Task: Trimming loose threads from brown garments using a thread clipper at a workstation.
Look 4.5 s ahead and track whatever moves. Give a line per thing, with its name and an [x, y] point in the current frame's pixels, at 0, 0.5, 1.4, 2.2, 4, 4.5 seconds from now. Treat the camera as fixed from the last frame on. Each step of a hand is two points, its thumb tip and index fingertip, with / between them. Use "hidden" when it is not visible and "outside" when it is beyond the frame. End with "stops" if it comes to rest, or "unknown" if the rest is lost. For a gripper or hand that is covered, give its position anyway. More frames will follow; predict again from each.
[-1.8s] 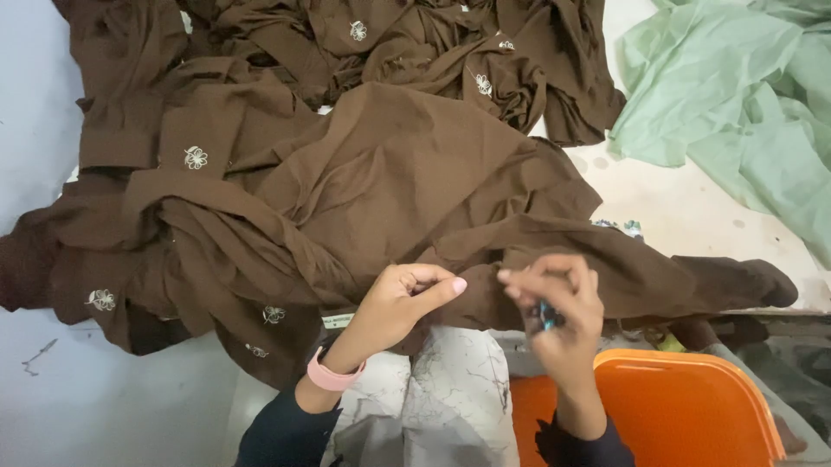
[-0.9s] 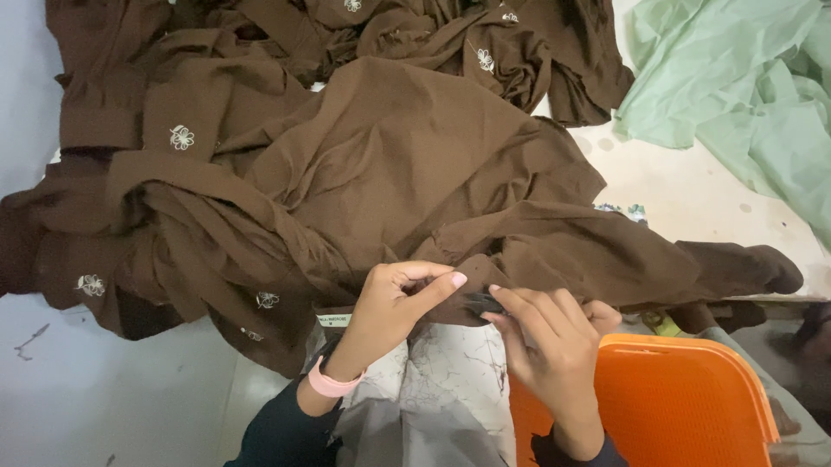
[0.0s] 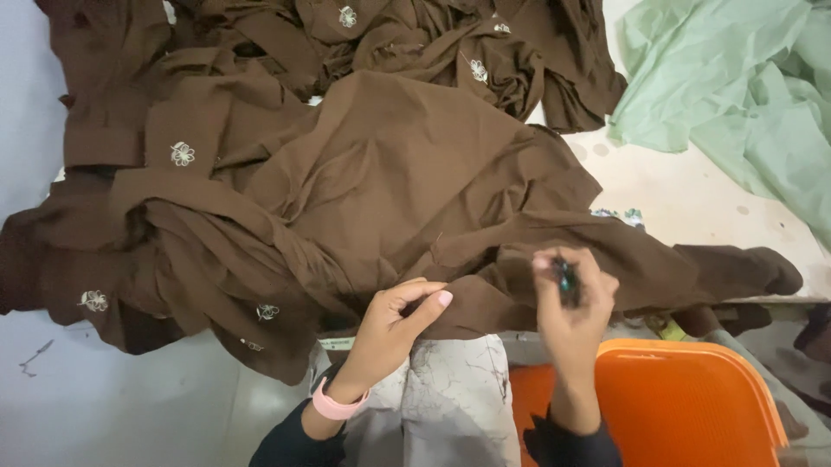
teal thread clipper: [566, 282] [513, 309] [643, 310] [521, 408] hidden [533, 315]
brown embroidered shirt: [403, 214] [406, 213] [408, 215] [394, 208] [421, 109] [417, 135]
left hand: [448, 295]/[461, 300] [449, 302]/[459, 307] [430, 294]/[442, 292] [438, 271]/[452, 256] [146, 58]/outside [407, 287]/[413, 258]
right hand: [537, 261]/[535, 264] [496, 309]/[502, 304] [613, 286]/[614, 297] [484, 389]/[491, 398] [750, 65]/outside [516, 314]/[530, 322]

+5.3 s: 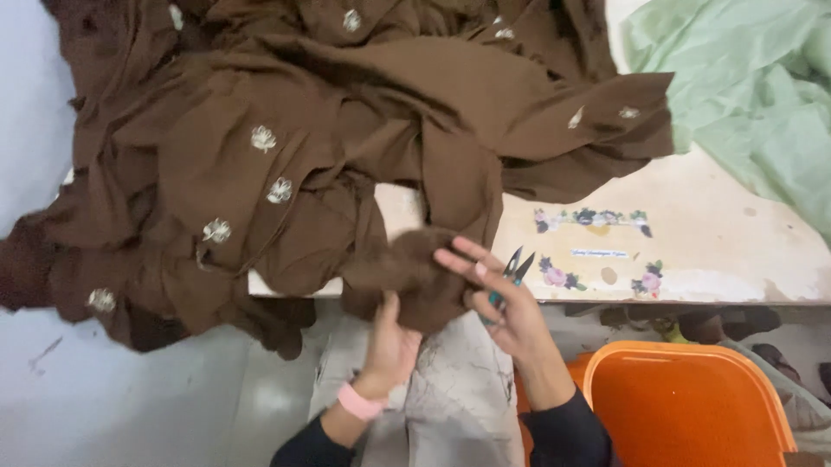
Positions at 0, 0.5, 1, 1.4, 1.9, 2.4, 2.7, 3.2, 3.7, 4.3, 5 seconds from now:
teal thread clipper: [509, 279] [481, 326] [732, 272] [609, 164] [573, 193] [644, 205] [691, 214] [474, 272] [482, 323] [467, 313] [443, 308]
brown embroidered shirt: [422, 149] [414, 148] [436, 134] [424, 123] [408, 151] [419, 230] [407, 217] [410, 219] [412, 243] [413, 244] [404, 251]
left hand: [388, 286]/[410, 262] [415, 306]/[451, 293] [393, 322]/[391, 275] [253, 195]/[258, 184] [150, 234]/[132, 226] outside/[11, 190] [101, 243]/[51, 188] [410, 284]/[404, 248] [419, 290]/[413, 275] [427, 307]/[417, 290] [392, 312]/[389, 308]
right hand: [478, 269]/[456, 245] [436, 330]/[447, 267] [699, 237]/[772, 254] [608, 177]/[588, 149] [556, 190]/[570, 145] [804, 181]/[785, 186] [685, 202]/[708, 182] [476, 245]/[459, 233] [458, 331]/[465, 313] [446, 309]/[455, 302] [451, 303]/[441, 288]

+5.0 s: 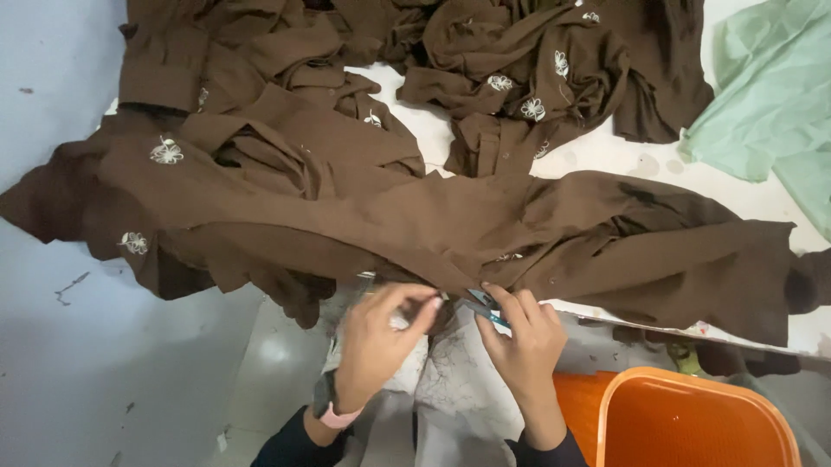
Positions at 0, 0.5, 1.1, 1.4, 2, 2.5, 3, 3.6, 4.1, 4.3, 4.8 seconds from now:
teal thread clipper: [486, 307] [491, 303] [508, 306] [544, 301] [514, 295] [466, 298] [470, 296] [570, 264] [576, 213] [571, 217] [514, 314]
left hand: [434, 304]/[431, 299] [396, 266]/[397, 279] [384, 326]/[377, 305] [348, 285]/[355, 273] [407, 281]/[426, 285] [408, 286]/[429, 294] [417, 293]/[426, 302] [416, 295]/[430, 300] [409, 286]/[425, 283] [396, 277]/[410, 282] [435, 286]/[427, 259]
right hand: [493, 304]/[487, 287] [487, 299]/[487, 290] [507, 303]/[501, 283] [538, 298]/[540, 291] [498, 300]/[502, 282] [452, 299]/[461, 292] [452, 298]/[456, 289] [534, 238]/[533, 246] [563, 218]/[581, 194] [557, 219]/[575, 200] [504, 295]/[486, 278]

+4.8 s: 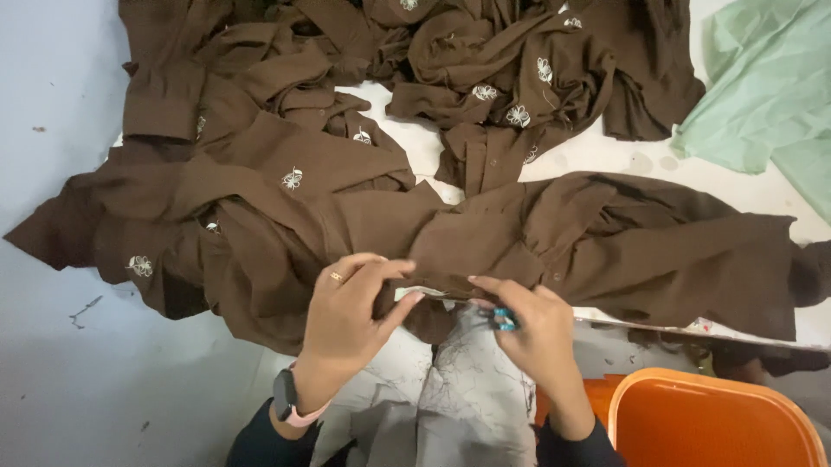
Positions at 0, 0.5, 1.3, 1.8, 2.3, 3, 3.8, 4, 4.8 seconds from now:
teal thread clipper: [500, 318] [522, 317] [524, 340] [486, 330] [487, 329] [497, 323] [557, 314] [560, 309] [612, 255]
brown embroidered shirt: [448, 246] [446, 254] [439, 254] [437, 258] [438, 256] [444, 264] [450, 259] [452, 264] [429, 261]
left hand: [418, 294]/[409, 268] [455, 326]/[410, 324] [447, 323]/[399, 313] [446, 325]/[402, 318] [447, 327]/[407, 318] [470, 359]/[437, 333] [428, 344]/[416, 320] [375, 314]/[386, 302] [294, 270]/[310, 267]
right hand: [491, 299]/[470, 284] [492, 307]/[488, 315] [481, 325]/[505, 296] [473, 333]/[478, 323] [472, 328]/[478, 324] [506, 324]/[474, 299] [520, 306]/[523, 266] [528, 299]/[528, 266] [587, 240]/[584, 233]

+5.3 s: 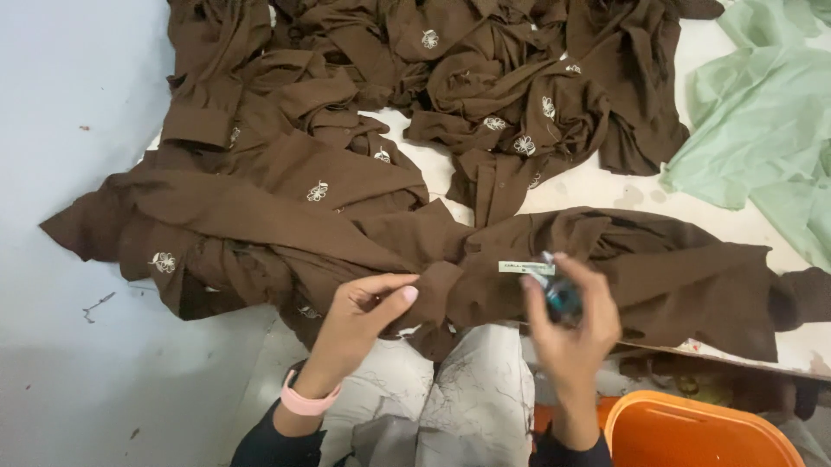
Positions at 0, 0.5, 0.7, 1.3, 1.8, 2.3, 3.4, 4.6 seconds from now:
teal thread clipper: [558, 293] [545, 396] [531, 330] [499, 326] [499, 327] [530, 338] [575, 388] [546, 394]
left hand: [412, 291]/[422, 277] [451, 306]/[462, 303] [452, 308]/[463, 303] [461, 326]/[474, 323] [461, 321]/[474, 326] [481, 332]/[486, 324] [452, 333]/[459, 345] [464, 337]/[476, 348]
right hand: [531, 276]/[553, 259] [492, 388]/[493, 383] [509, 330]/[522, 313] [498, 329]/[503, 324] [499, 331]/[504, 319] [487, 327]/[486, 319] [535, 370]/[534, 380] [514, 374]/[509, 386]

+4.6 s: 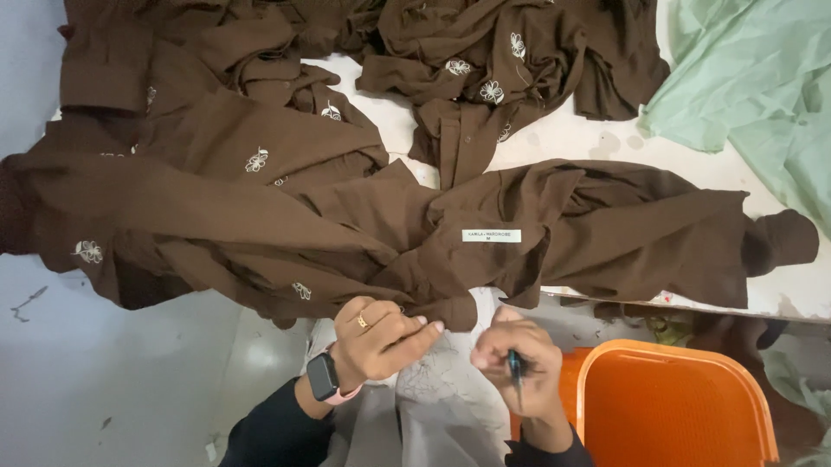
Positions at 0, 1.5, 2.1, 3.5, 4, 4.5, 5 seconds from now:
teal thread clipper: [515, 371] [482, 335] [500, 340] [506, 314] [488, 378] [468, 411] [495, 412]
brown embroidered shirt: [418, 243] [418, 244] [418, 245] [421, 247] [418, 257] [408, 263] [409, 271]
left hand: [427, 316]/[441, 328] [428, 319]/[441, 326] [439, 310]/[441, 324] [447, 307]/[455, 305] [294, 308]/[309, 318] [427, 373]/[415, 382] [267, 339]/[268, 347]
right hand: [483, 351]/[477, 365] [466, 336]/[495, 325] [460, 332]/[500, 309] [481, 313]/[516, 293] [478, 345]/[467, 347] [476, 354]/[467, 370] [504, 354]/[493, 360]

